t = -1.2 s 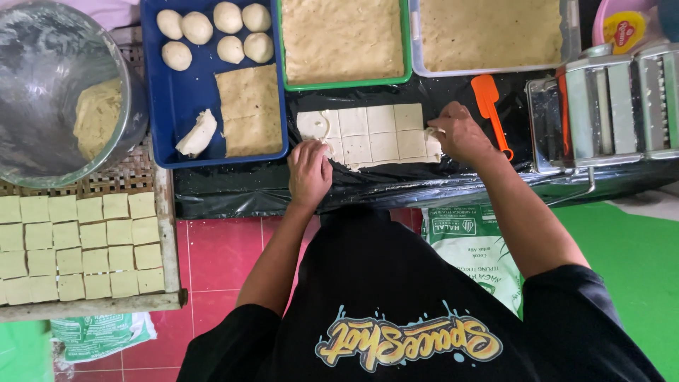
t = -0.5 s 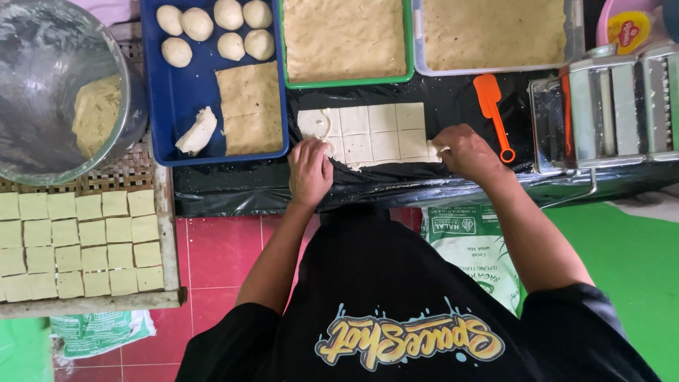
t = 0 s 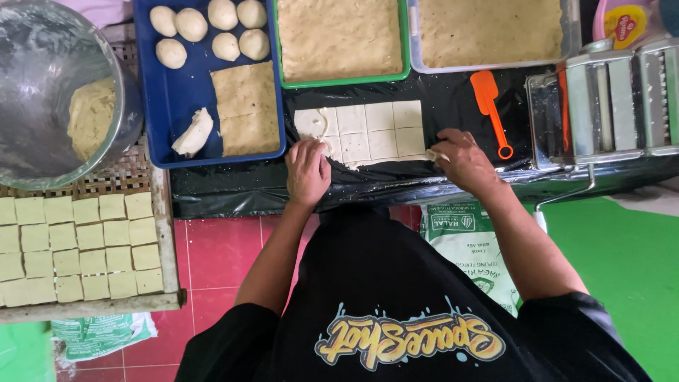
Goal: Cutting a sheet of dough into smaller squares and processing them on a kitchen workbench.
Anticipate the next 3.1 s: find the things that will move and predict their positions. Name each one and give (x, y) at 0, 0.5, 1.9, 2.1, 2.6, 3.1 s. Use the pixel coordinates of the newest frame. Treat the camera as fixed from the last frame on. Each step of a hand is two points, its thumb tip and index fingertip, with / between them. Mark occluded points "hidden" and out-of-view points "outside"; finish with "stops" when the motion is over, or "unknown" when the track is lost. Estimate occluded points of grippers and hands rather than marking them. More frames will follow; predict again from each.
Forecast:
left hand: (322, 155)/(325, 144) (321, 155)/(325, 143) (340, 159)/(338, 143) stops
right hand: (437, 162)/(434, 150) (433, 172)/(431, 150) (378, 142)/(375, 137) (371, 169)/(366, 162) (354, 174)/(354, 166) (352, 170)/(352, 166)

